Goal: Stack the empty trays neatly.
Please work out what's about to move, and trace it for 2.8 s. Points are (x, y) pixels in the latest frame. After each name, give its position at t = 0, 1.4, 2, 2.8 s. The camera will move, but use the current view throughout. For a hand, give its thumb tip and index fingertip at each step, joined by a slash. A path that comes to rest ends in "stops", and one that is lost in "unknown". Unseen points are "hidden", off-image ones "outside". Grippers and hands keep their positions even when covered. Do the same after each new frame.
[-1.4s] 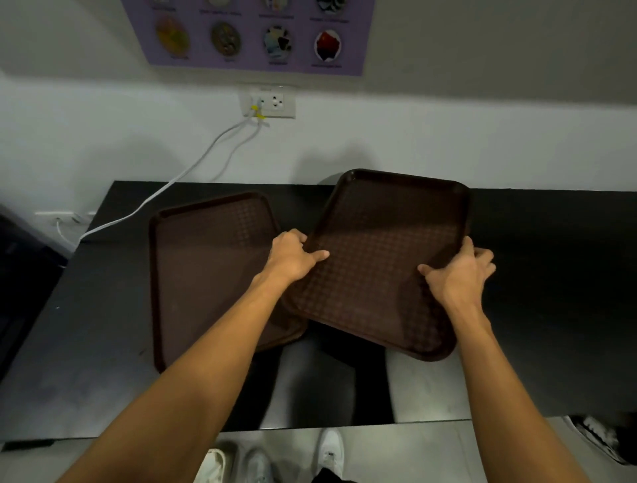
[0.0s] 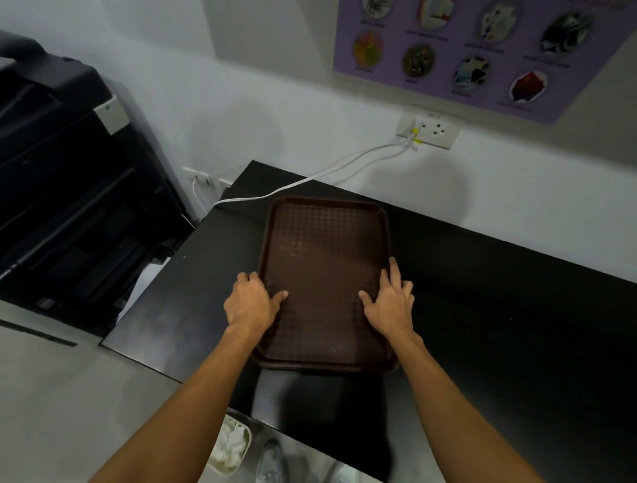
brown plastic tray: (325, 283) (268, 253) (254, 229) (249, 233)
left hand: (287, 291)/(257, 282) (238, 315)/(225, 273) (230, 286)/(216, 251) (237, 287)/(230, 267)
right hand: (360, 293)/(383, 269) (269, 343)/(322, 277) (256, 308)/(307, 255) (271, 305)/(307, 266)

